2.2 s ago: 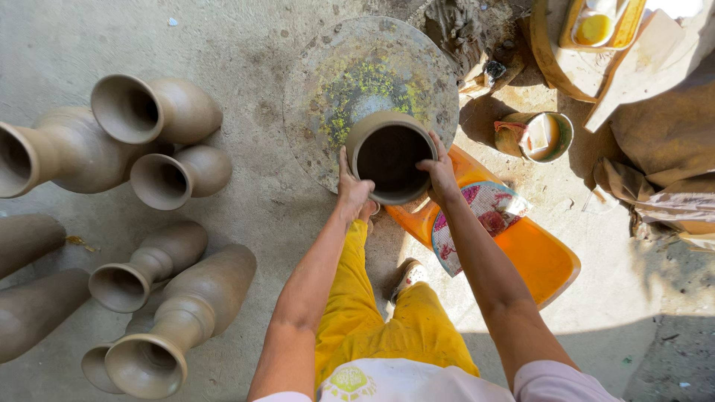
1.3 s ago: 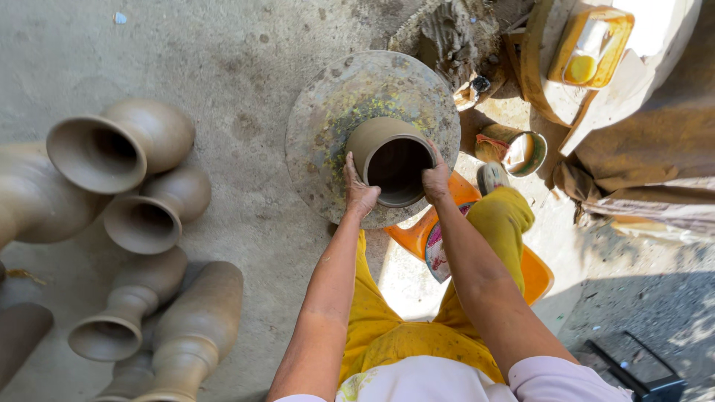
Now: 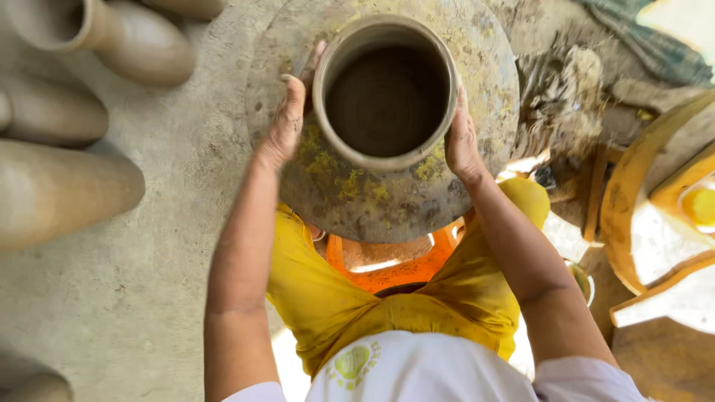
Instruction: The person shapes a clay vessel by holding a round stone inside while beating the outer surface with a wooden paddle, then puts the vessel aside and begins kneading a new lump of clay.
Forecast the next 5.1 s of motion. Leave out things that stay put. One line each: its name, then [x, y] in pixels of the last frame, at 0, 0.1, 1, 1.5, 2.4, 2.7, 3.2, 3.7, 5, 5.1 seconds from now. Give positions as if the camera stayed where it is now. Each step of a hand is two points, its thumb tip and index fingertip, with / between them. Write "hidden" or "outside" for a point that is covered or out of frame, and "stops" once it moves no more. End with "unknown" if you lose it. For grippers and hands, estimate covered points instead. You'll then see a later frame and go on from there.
cylindrical clay vessel: [384, 94] [385, 89] [391, 92] [383, 93] [390, 93] [390, 93] [391, 64] [387, 64] [396, 105] [396, 105]
wooden paddle: [673, 299] [673, 299] [673, 299] [673, 299] [673, 299] [673, 299] [673, 299] [673, 299] outside outside
left hand: [263, 77]/[311, 67] [290, 118]/[308, 101] [372, 138]/[314, 81] [371, 130]/[312, 85] [319, 146]/[295, 106] [287, 127]/[260, 96] [329, 113]/[315, 77] [326, 123]/[313, 85] [229, 162]/[218, 145] [216, 168]/[204, 153]
right hand: [447, 109]/[451, 77] [452, 115]/[452, 89] [484, 52]/[468, 24] [462, 37]/[446, 25] [521, 12]/outside [586, 31]/[560, 14] [461, 78]/[454, 51] [461, 82]/[446, 63] [674, 278]/outside [687, 305]/outside

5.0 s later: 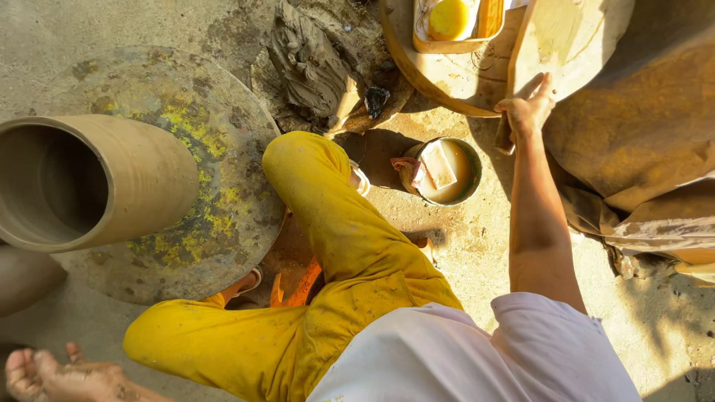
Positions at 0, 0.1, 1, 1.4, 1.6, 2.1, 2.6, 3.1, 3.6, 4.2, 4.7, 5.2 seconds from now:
wooden paddle: [545, 56] [559, 66] [460, 218] [466, 235] [438, 242] [440, 227] [444, 208] [448, 185] [312, 234] [281, 301] [258, 179] [242, 114]
round stone: hidden hidden hidden [223, 332] [223, 332] [222, 331] [237, 350] outside [266, 324] [273, 319] [228, 359] [19, 218]
left hand: [44, 348]/[19, 344] [40, 362]/[16, 360] [169, 357]/[168, 355] [221, 386]/[228, 385] [239, 368]/[220, 384] [244, 316]/[218, 317] [220, 347]/[213, 357] outside [222, 343]/[243, 311] [228, 331]/[248, 299] outside/[202, 326] outside
right hand: [494, 110]/[557, 71] [506, 125]/[567, 94] [459, 243]/[471, 212] [434, 222]/[441, 197] [418, 234]/[428, 206] [417, 245]/[432, 216] [429, 226]/[441, 196] [421, 176]/[405, 137] [404, 224]/[351, 190] [357, 270]/[294, 253] [343, 223]/[312, 191] [286, 180]/[281, 128]

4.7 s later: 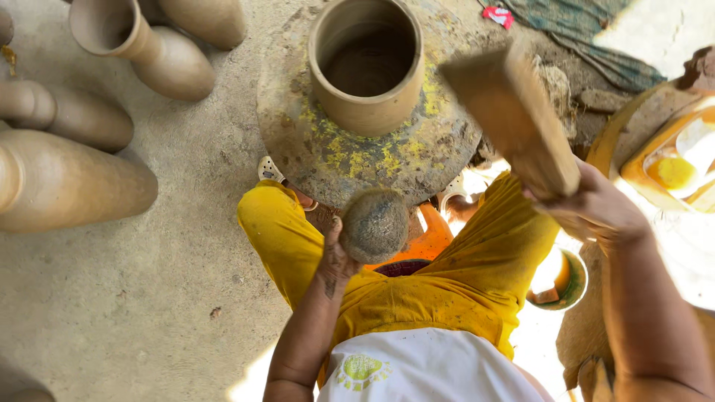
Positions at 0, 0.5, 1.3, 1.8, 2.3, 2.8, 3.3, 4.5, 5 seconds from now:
wooden paddle: [517, 125] [475, 89] [497, 67] [421, 64] [488, 61] [423, 74] [479, 58] [476, 55] [439, 71]
round stone: [374, 226] [374, 34] [369, 64] [377, 59] [373, 60] [380, 68] [380, 63] [385, 62] [393, 59]
left hand: [335, 220]/[374, 191] outside [389, 27]/[377, 47] [399, 19]/[390, 38] [391, 23]/[388, 46] [395, 27]/[391, 49] [394, 28]/[388, 47] [399, 21]/[394, 43] [410, 19]/[406, 43]
right hand: [531, 204]/[521, 167] [453, 156]/[491, 118] [442, 128]/[467, 108] [435, 124]/[447, 83] [436, 124]/[444, 106] [437, 136]/[448, 90] [439, 121]/[449, 95] [454, 107]/[464, 82] [451, 125]/[462, 79]

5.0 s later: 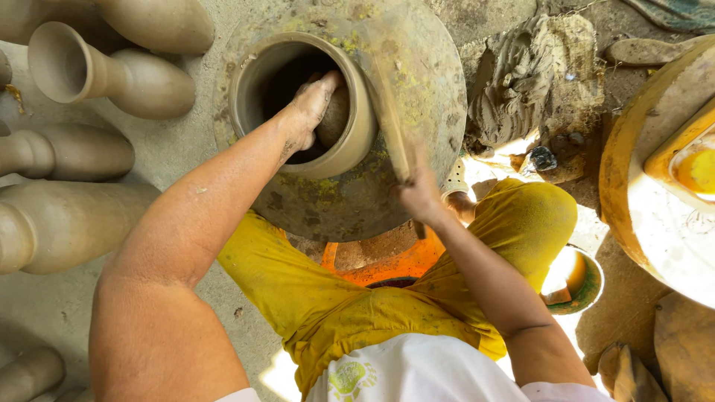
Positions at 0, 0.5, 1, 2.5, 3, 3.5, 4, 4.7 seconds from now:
wooden paddle: [391, 117] [420, 94] [378, 90] [448, 90] [381, 111] [447, 91] [376, 109] [406, 87]
left hand: [339, 76]/[347, 89] [339, 85]/[341, 96] [336, 72]/[337, 81] [334, 80]/[331, 84] [337, 74]/[336, 86] [333, 82]/[328, 88] [333, 79]/[330, 86] [329, 80]/[333, 84]
right hand: [412, 177]/[418, 126] [407, 178]/[414, 146] [404, 178]/[411, 114] [402, 170]/[426, 125] [403, 181]/[414, 136] [401, 172]/[430, 124] [393, 188]/[396, 132] [409, 175]/[419, 126]

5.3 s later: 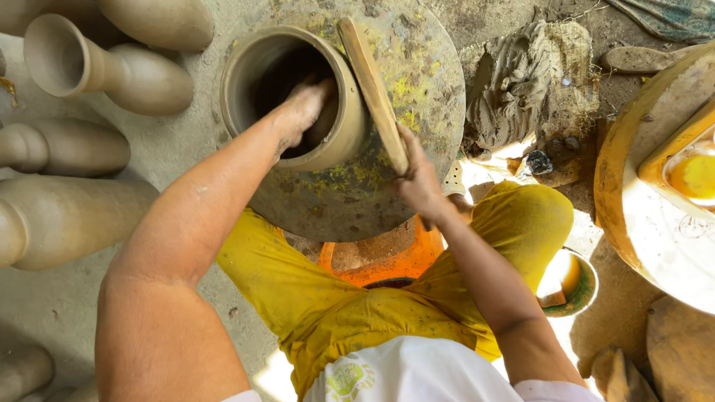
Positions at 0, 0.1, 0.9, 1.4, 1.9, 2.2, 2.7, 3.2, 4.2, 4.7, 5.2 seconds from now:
wooden paddle: [374, 100] [413, 90] [397, 100] [406, 93] [382, 99] [378, 111] [377, 106] [378, 105] [403, 93] [427, 105] [395, 107]
round stone: [321, 118] [319, 117] [326, 115] [319, 113] [334, 110] [328, 114] [325, 110] [325, 112] [324, 104] [328, 109] [329, 114]
left hand: [331, 82]/[328, 82] [331, 84]/[332, 88] [333, 76]/[334, 83] [330, 78]/[327, 81] [333, 72]/[334, 79] [329, 82]/[330, 83] [319, 77]/[326, 74] [324, 82]/[324, 69] [322, 80]/[318, 65] [327, 83]/[323, 66] [330, 88]/[324, 68]
right hand: [402, 183]/[402, 125] [403, 176]/[418, 128] [406, 179]/[407, 124] [399, 181]/[420, 130] [399, 183]/[401, 120] [401, 188]/[401, 137] [393, 187]/[394, 128] [396, 193]/[403, 136] [405, 177]/[421, 121] [410, 190]/[414, 136] [410, 192]/[416, 142]

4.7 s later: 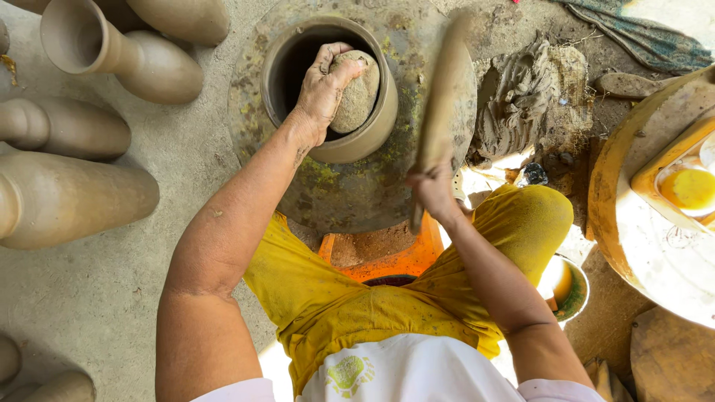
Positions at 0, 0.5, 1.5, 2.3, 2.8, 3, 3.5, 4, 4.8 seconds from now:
wooden paddle: [441, 103] [410, 103] [408, 100] [421, 104] [425, 96] [401, 100] [406, 112] [435, 98] [404, 110]

